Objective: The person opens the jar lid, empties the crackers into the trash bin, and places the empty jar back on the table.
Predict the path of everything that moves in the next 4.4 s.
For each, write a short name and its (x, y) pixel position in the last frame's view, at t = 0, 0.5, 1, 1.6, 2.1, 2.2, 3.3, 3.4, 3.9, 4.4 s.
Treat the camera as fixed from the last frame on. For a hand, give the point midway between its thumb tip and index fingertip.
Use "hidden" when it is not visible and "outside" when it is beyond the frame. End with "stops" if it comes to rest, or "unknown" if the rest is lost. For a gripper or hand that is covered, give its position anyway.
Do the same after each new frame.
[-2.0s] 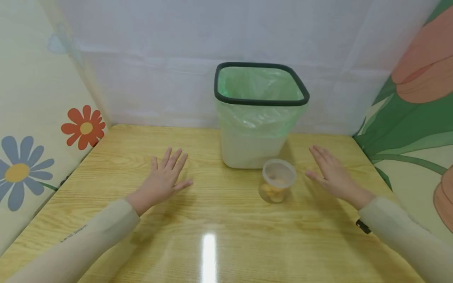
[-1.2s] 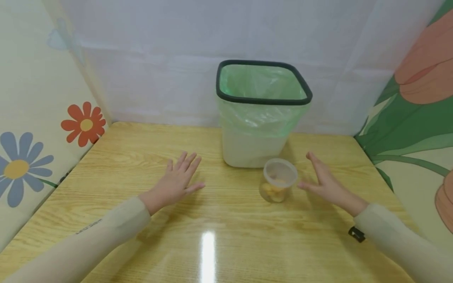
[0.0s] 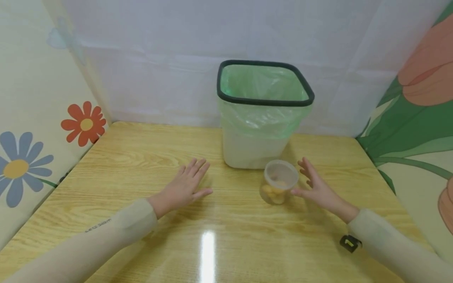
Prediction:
left hand: (202, 176) (207, 178) (212, 179) (216, 180) (220, 181) (221, 181) (233, 180) unknown
right hand: (290, 173) (288, 176) (286, 177) (284, 178) (282, 178) (281, 178) (276, 180) stops

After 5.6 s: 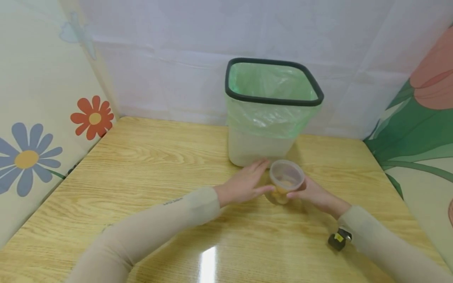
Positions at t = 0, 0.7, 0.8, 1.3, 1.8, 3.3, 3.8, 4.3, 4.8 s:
left hand: (264, 174) (272, 171) (272, 171) (277, 172) (285, 175) (288, 176) stops

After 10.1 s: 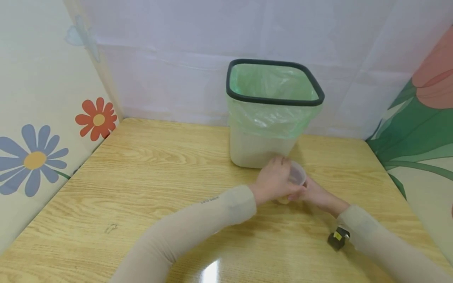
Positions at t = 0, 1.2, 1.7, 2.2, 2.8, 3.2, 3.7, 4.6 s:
round translucent jar lid: (290, 175) (288, 170) (279, 171) (271, 174) (265, 173) (262, 173) (257, 173) (247, 176)
left hand: (289, 176) (288, 172) (280, 172) (272, 176) (265, 175) (261, 174) (256, 174) (247, 176)

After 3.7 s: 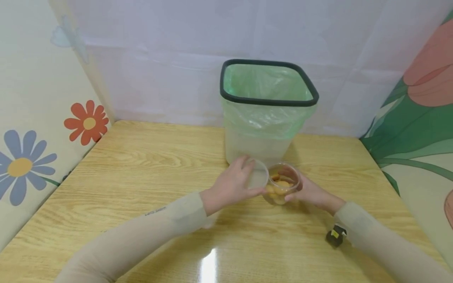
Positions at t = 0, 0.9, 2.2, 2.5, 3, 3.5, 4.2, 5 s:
round translucent jar lid: (253, 175) (243, 177) (239, 181) (237, 182) (235, 185) (234, 186) (234, 188) (234, 190)
left hand: (252, 175) (242, 178) (238, 183) (237, 184) (234, 187) (232, 188) (233, 190) (232, 192)

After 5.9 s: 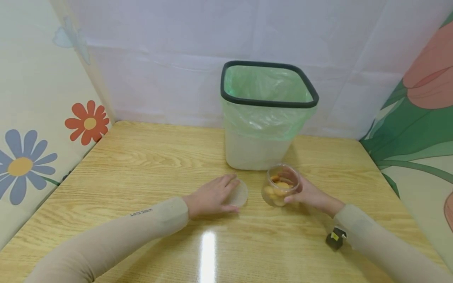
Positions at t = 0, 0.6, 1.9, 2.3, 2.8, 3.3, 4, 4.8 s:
clear plastic jar of crackers: (280, 186) (280, 186) (281, 186) (281, 185) (285, 180) (291, 177) (297, 175) (311, 172)
left hand: (232, 195) (232, 195) (231, 197) (230, 191) (219, 180) (212, 172) (209, 174) (204, 166)
right hand: (274, 180) (274, 181) (274, 182) (273, 182) (278, 176) (282, 177) (289, 174) (303, 171)

